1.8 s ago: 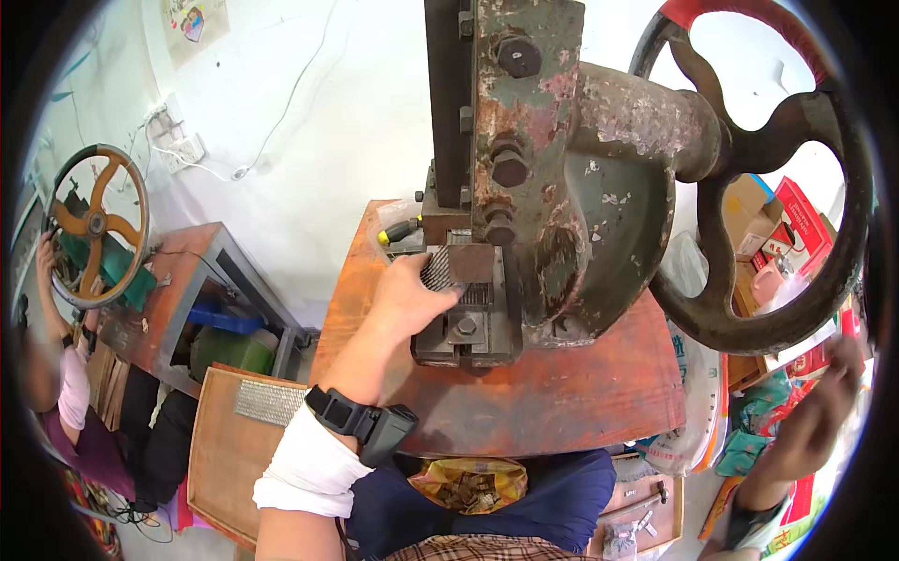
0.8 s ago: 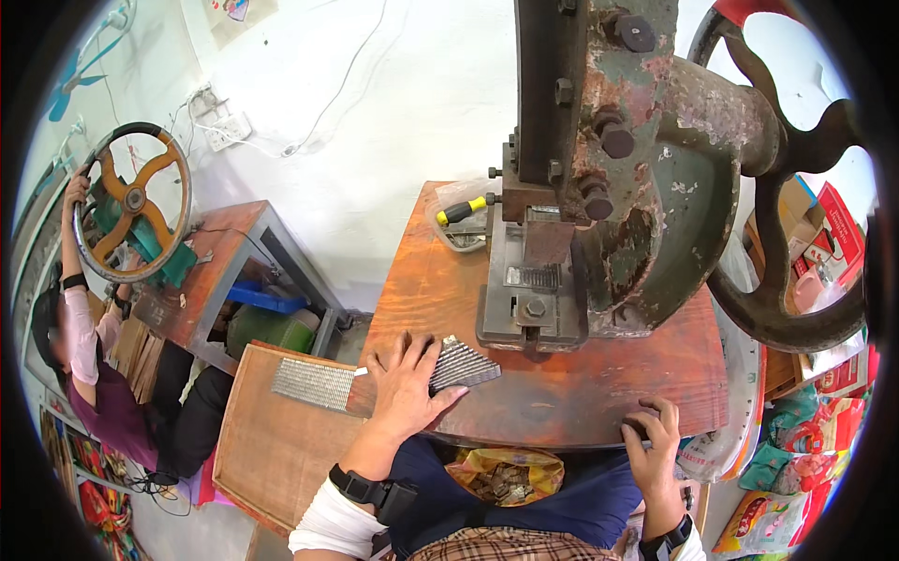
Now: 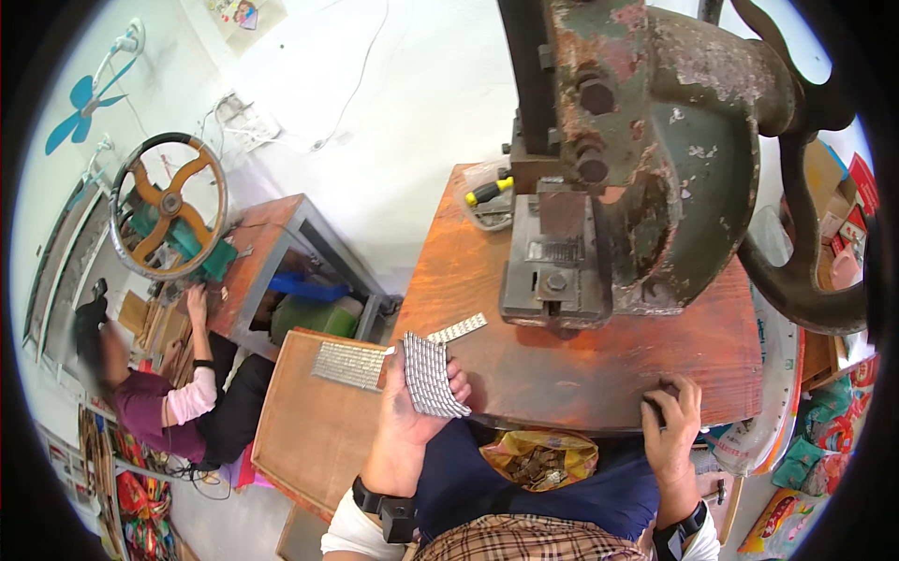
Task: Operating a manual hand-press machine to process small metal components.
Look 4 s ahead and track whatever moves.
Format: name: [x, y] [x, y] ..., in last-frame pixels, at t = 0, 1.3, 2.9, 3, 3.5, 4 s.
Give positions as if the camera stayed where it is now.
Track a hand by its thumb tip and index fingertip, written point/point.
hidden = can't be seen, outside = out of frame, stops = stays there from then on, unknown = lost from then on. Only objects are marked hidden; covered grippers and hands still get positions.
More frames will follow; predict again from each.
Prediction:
single metal strip: [457, 330] [480, 328] hidden hidden hidden hidden
left hand: [391, 343]/[442, 355] [468, 335]/[461, 317] [336, 368]/[330, 355] stops
right hand: [649, 408]/[654, 397] [664, 390]/[662, 381] [679, 384]/[681, 376] [679, 385]/[681, 378] [695, 394]/[694, 386] [694, 394]/[693, 385]

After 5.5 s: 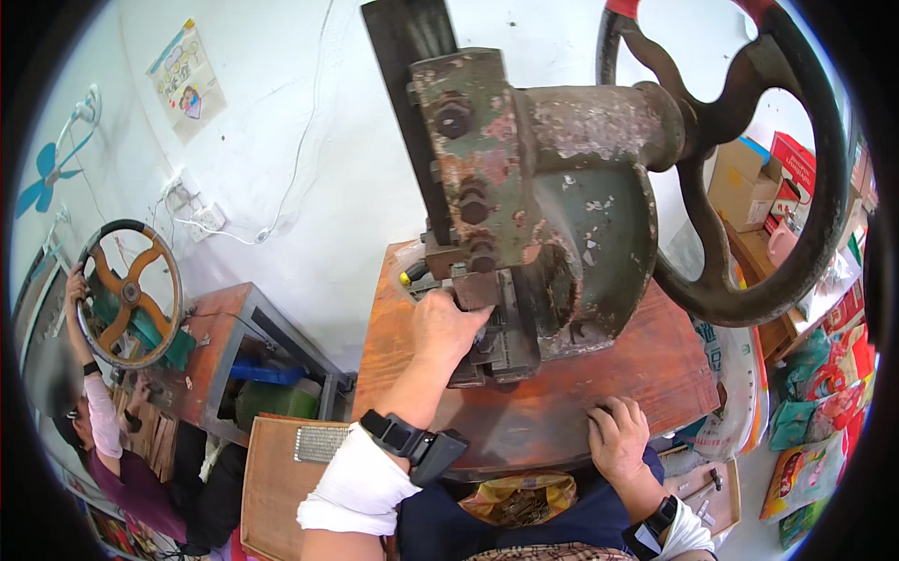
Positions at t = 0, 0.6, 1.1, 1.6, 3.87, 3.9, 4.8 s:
black press handwheel with red grip: [716, 129] [716, 129] [716, 129] hidden [690, 278] stops
bundle of metal strips: [480, 325] [484, 316] [490, 315] [482, 319] [421, 325] [412, 337] hidden
left hand: [487, 311]/[466, 303] [460, 318]/[460, 292] [469, 323]/[473, 287] [473, 324]/[473, 291] [420, 313]/[424, 317] [401, 323]/[417, 325] [375, 483]/[372, 482]
right hand: [593, 424]/[594, 409] [504, 355]/[523, 319] [487, 336]/[510, 285] unknown

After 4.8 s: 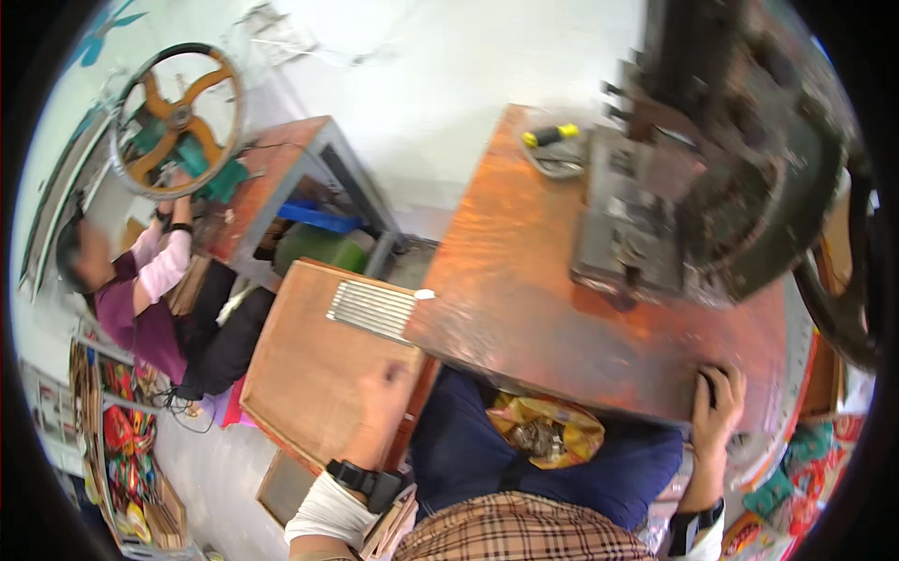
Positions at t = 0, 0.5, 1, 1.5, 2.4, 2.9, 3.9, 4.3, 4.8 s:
bundle of metal strips: hidden hidden [346, 306] [343, 308] [569, 208] [604, 214] [623, 215] [621, 212] [628, 210]
left hand: [406, 371]/[402, 368] [341, 306]/[330, 306] [347, 314]/[339, 297] [342, 315]/[335, 303] [567, 219]/[545, 203] [616, 235]/[609, 200] [588, 210]/[597, 171] [590, 207]/[599, 173] [597, 208]/[608, 180]
right hand: [704, 380]/[707, 371] [716, 377]/[716, 371] [720, 379]/[719, 374] [715, 381]/[717, 373] [693, 377]/[701, 368] [687, 379]/[696, 370] [629, 251]/[668, 213] [615, 241]/[653, 195] [644, 239]/[675, 202]

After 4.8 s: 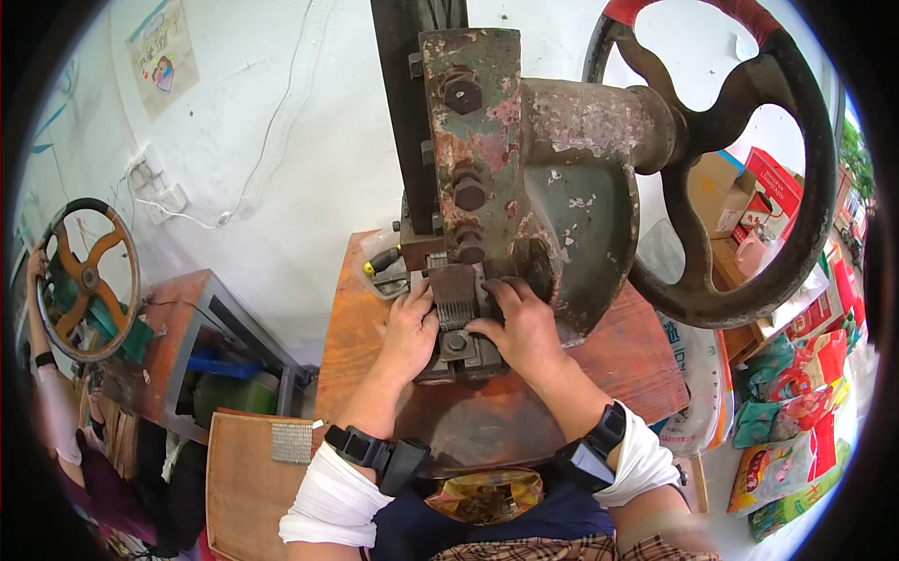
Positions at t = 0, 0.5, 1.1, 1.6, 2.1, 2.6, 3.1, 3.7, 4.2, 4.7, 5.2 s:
black press handwheel with red grip: [707, 133] [725, 130] [706, 140] [690, 148] [688, 137] stops
bundle of metal strips: [455, 309] [470, 308] [449, 319] [446, 318] [420, 311] [398, 422] [439, 424] [392, 444] [479, 509] hidden hidden
left hand: [432, 315]/[438, 286] [445, 315]/[447, 285] [425, 319]/[427, 289] [455, 332]/[449, 288] [437, 323]/[410, 296] [408, 438]/[385, 414] [445, 448]/[418, 416] [364, 418]/[403, 426] [471, 507]/[462, 497] [268, 453]/[257, 448] [286, 454]/[274, 438]
right hand: [470, 330]/[488, 289] [763, 20]/[749, 22] unknown

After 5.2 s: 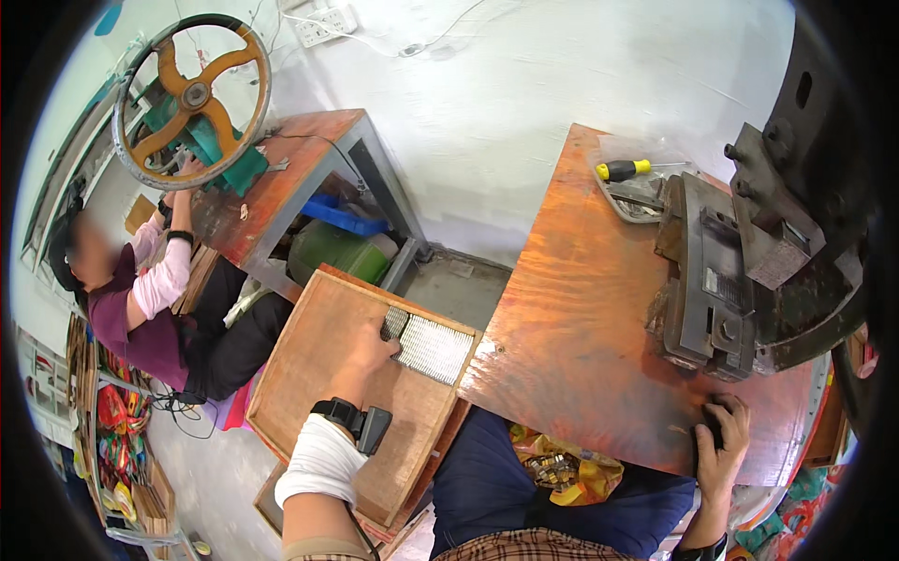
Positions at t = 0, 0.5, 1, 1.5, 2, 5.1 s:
bundle of metal strips: [395, 327] [374, 326] [677, 270] [697, 272] [712, 284] [705, 282]
left hand: [397, 340]/[390, 317] [379, 337]/[370, 327] [674, 296]/[650, 265] [701, 255]/[697, 233] [672, 255]/[683, 224] [726, 323]/[700, 237]
right hand: [700, 432]/[712, 412] [693, 433]/[707, 413] [684, 426]/[699, 408] [688, 427]/[703, 410] [721, 327]/[753, 296] unknown

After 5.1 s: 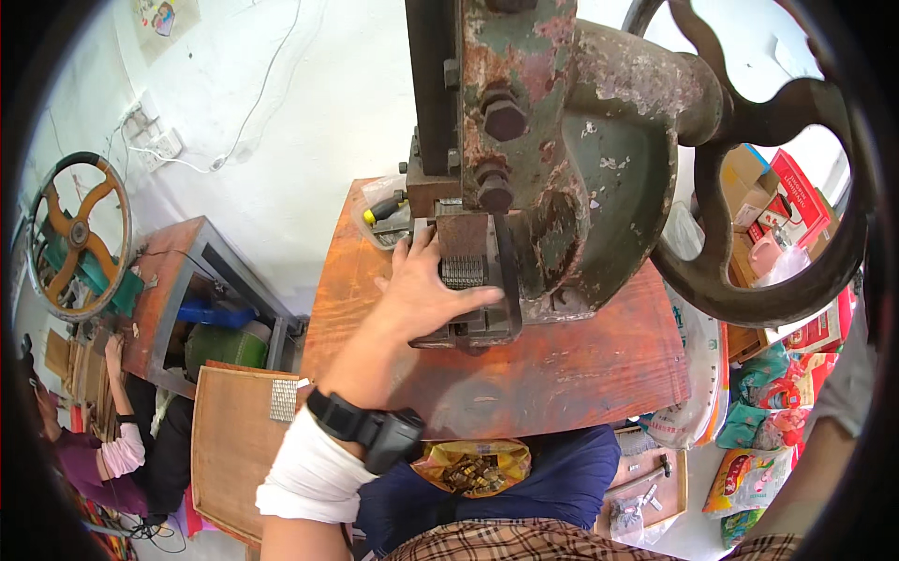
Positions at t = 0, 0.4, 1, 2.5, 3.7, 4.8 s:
bundle of metal strips: [462, 271] [431, 250] [426, 384] hidden hidden hidden
bundle of metal strips: hidden hidden hidden hidden [281, 391] [452, 270]
left hand: [492, 297]/[453, 236] [451, 268]/[426, 249] [424, 405]/[410, 367] [304, 424]/[303, 425] [283, 404]/[273, 393] [435, 258]/[441, 238]

